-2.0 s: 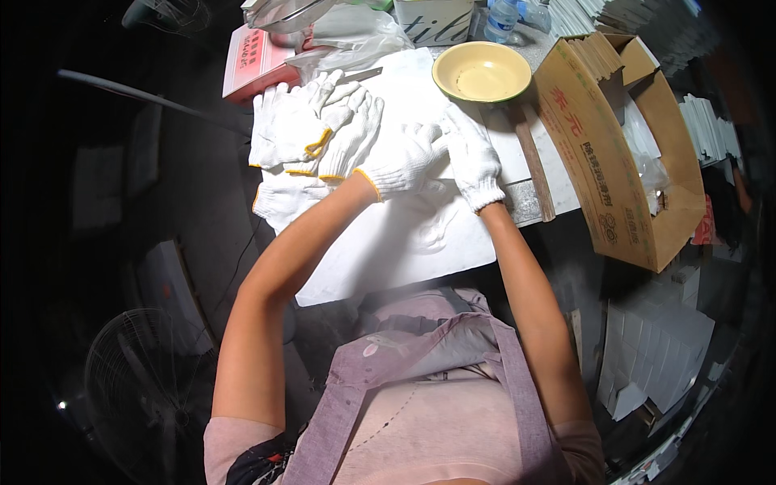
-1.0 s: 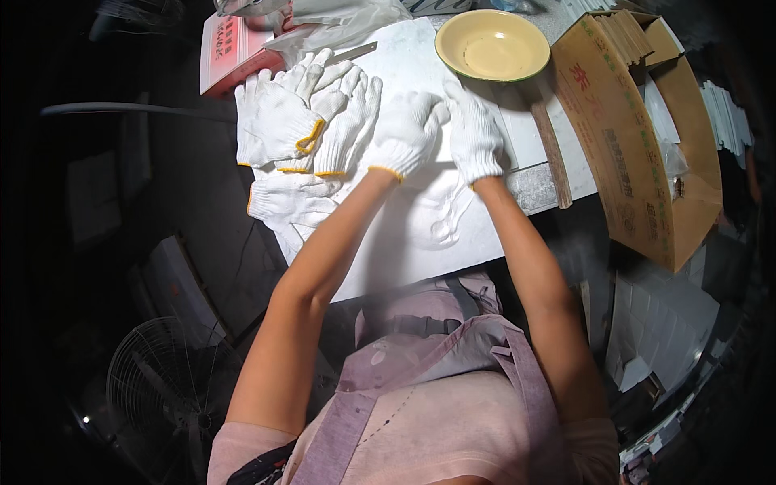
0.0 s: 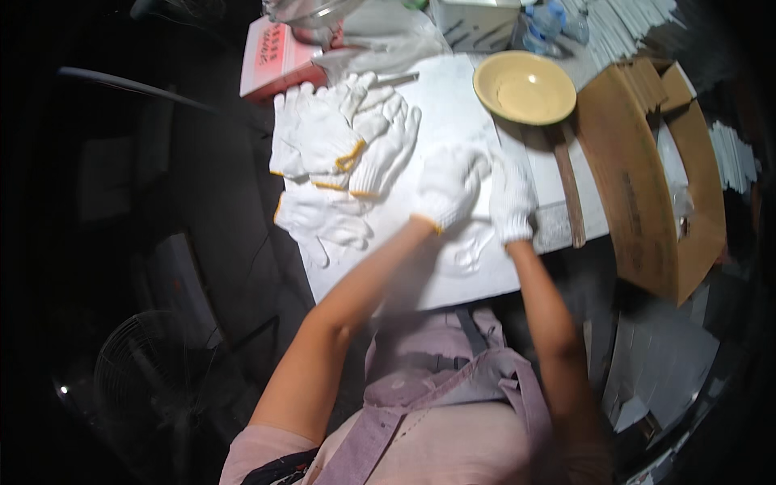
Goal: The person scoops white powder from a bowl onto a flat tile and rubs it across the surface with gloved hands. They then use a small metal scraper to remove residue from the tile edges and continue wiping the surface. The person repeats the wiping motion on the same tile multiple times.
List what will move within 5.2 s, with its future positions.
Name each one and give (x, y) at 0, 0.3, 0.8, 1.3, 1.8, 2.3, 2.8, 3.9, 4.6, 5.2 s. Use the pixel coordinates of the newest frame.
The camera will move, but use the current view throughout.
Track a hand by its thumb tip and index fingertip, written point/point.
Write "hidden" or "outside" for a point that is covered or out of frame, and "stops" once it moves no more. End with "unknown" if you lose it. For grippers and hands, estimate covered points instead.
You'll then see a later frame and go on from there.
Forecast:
small flat white tile: (481, 196) (484, 190) (474, 186) (484, 211) (476, 209) (472, 205) (469, 203) (485, 219) (478, 203) (477, 214)
left hand: (484, 164)/(478, 157) (486, 162)/(479, 159) (471, 137)/(472, 122) (495, 181)/(496, 180) (482, 173)/(481, 167) (477, 173)/(475, 167) (473, 166)/(470, 163) (485, 186)/(491, 178) (477, 175)/(475, 160) (475, 173)/(475, 164)
right hand: (497, 149)/(487, 135) (500, 158)/(498, 142) (502, 163)/(496, 146) (505, 185)/(502, 167) (493, 174)/(493, 158) (491, 181)/(491, 168) (485, 170)/(484, 159) (496, 192)/(495, 175) (476, 183)/(479, 177) (482, 184)/(483, 171)

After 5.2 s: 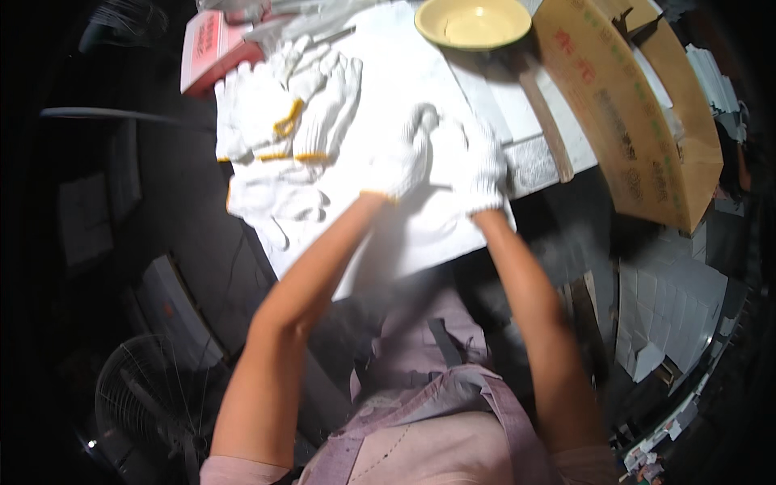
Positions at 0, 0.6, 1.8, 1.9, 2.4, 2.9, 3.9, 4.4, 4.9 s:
small flat white tile: (444, 160) (442, 141) (412, 159) (412, 141) (419, 162) (418, 131) (456, 177) (448, 153) (444, 172)
left hand: (432, 114)/(432, 107) (429, 100)/(430, 97) (388, 112)/(389, 105) (383, 110)/(387, 104) (394, 118)/(397, 109) (395, 106)/(396, 98) (441, 143)/(449, 122) (436, 130)/(440, 114) (434, 124)/(434, 118)
right hand: (442, 125)/(442, 112) (448, 112)/(443, 101) (401, 115)/(413, 112) (398, 123)/(410, 124) (404, 119)/(415, 108) (411, 107)/(416, 102) (447, 149)/(463, 136) (449, 117)/(453, 113) (447, 128)/(453, 124)

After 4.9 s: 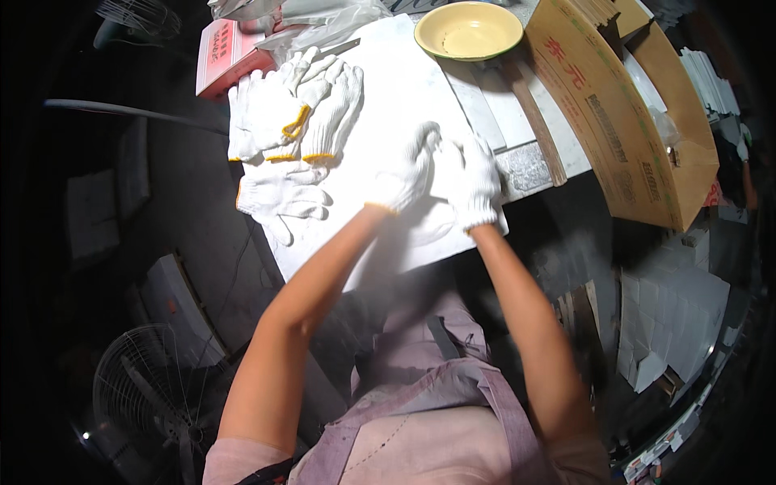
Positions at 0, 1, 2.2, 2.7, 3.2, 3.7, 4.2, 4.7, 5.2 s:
small flat white tile: (440, 176) (454, 185) (433, 180) (420, 152) (409, 157) (418, 154) (385, 161) (386, 166) (394, 166)
left hand: (431, 131)/(432, 125) (458, 139)/(465, 137) (435, 142)/(446, 131) (409, 129)/(413, 121) (405, 124)/(407, 116) (406, 122)/(407, 109) (369, 123)/(372, 111) (360, 142)/(359, 128) (371, 137)/(370, 127)
right hand: (443, 134)/(450, 131) (471, 159)/(474, 149) (448, 157)/(451, 148) (423, 136)/(424, 128) (415, 130)/(418, 122) (425, 124)/(426, 118) (381, 135)/(385, 123) (374, 146)/(380, 140) (386, 143)/(391, 136)

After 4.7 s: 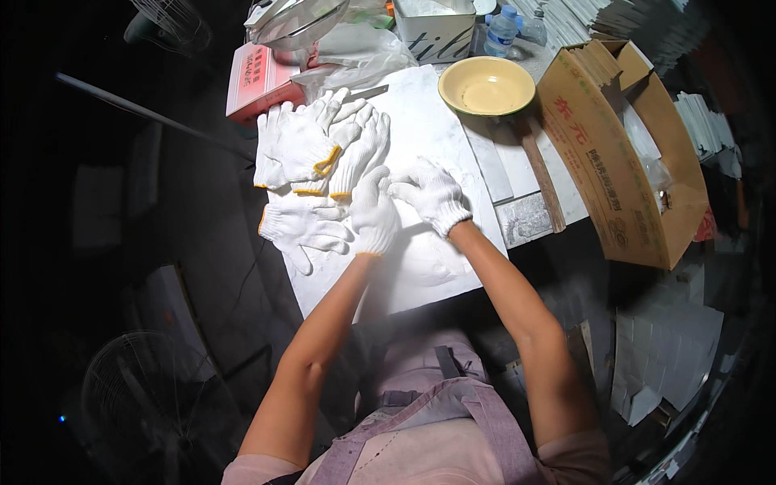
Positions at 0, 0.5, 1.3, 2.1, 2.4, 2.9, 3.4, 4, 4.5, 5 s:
small flat white tile: (404, 209) (412, 210) (418, 211) (420, 199) (451, 244) (453, 231) (448, 206) (427, 220) (429, 199) (432, 210)
left hand: (382, 184)/(381, 171) (393, 182)/(393, 171) (398, 189)/(401, 172) (407, 164)/(407, 152) (449, 207)/(457, 194) (446, 206)/(464, 183) (437, 178)/(442, 168) (415, 178)/(422, 167) stops
right hand: (395, 190)/(400, 185) (407, 188)/(410, 182) (411, 183)/(415, 168) (417, 176)/(418, 166) (458, 221)/(462, 208) (455, 209)/(460, 201) (447, 183)/(452, 173) (430, 188)/(433, 181) (429, 181)/(434, 178) (429, 183)/(429, 171)

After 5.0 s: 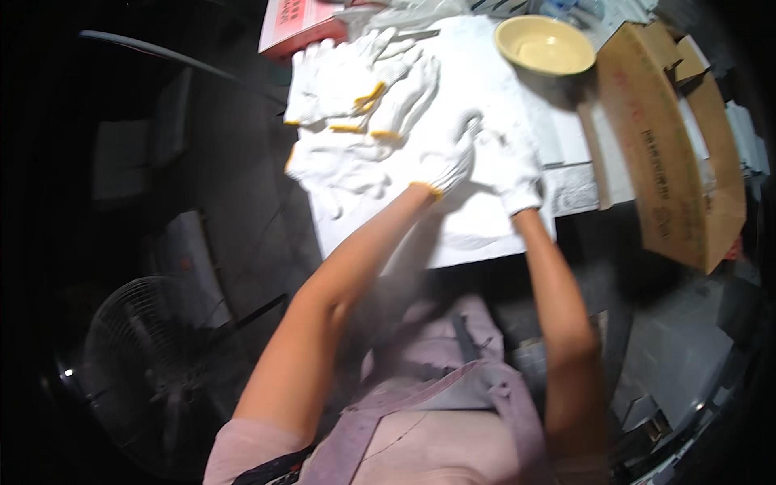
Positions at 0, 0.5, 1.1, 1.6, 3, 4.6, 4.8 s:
small flat white tile: (479, 162) (481, 196) (481, 186) (479, 151) (501, 226) (440, 191) (451, 180)
left hand: (469, 122)/(472, 116) (485, 158)/(490, 146) (479, 130)/(487, 119) (475, 120)/(479, 110) (518, 196)/(530, 186) (424, 157)/(423, 144) (433, 144)/(433, 134)
right hand: (479, 133)/(478, 122) (480, 180)/(491, 179) (483, 144)/(490, 137) (490, 128)/(486, 123) (513, 204)/(523, 198) (431, 171)/(434, 159) (435, 161)/(448, 148)

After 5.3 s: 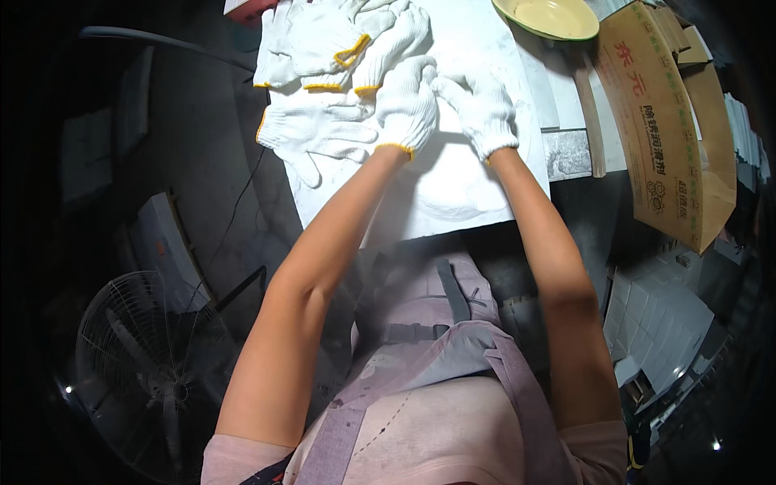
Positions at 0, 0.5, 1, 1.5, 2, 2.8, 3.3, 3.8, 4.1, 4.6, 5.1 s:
small flat white tile: (446, 114) (456, 140) (473, 146) (478, 137) (474, 138) (473, 120) (495, 154) (490, 178) (492, 168) (488, 155) (487, 120)
left hand: (426, 76)/(430, 69) (443, 94)/(447, 90) (466, 105)/(467, 95) (464, 104)/(470, 90) (467, 106)/(466, 90) (464, 83)/(462, 70) (501, 119)/(502, 105) (505, 148)/(515, 134) (497, 126)/(502, 113) (489, 106)/(491, 91) (482, 82)/(480, 75)
right hand: (435, 93)/(446, 90) (442, 114)/(449, 105) (467, 118)/(483, 111) (473, 115)/(479, 108) (471, 94)/(480, 95) (468, 97)/(482, 78) (500, 135)/(509, 126) (502, 160)/(514, 151) (489, 147)/(499, 134) (491, 121)/(499, 106) (491, 94)/(498, 88)

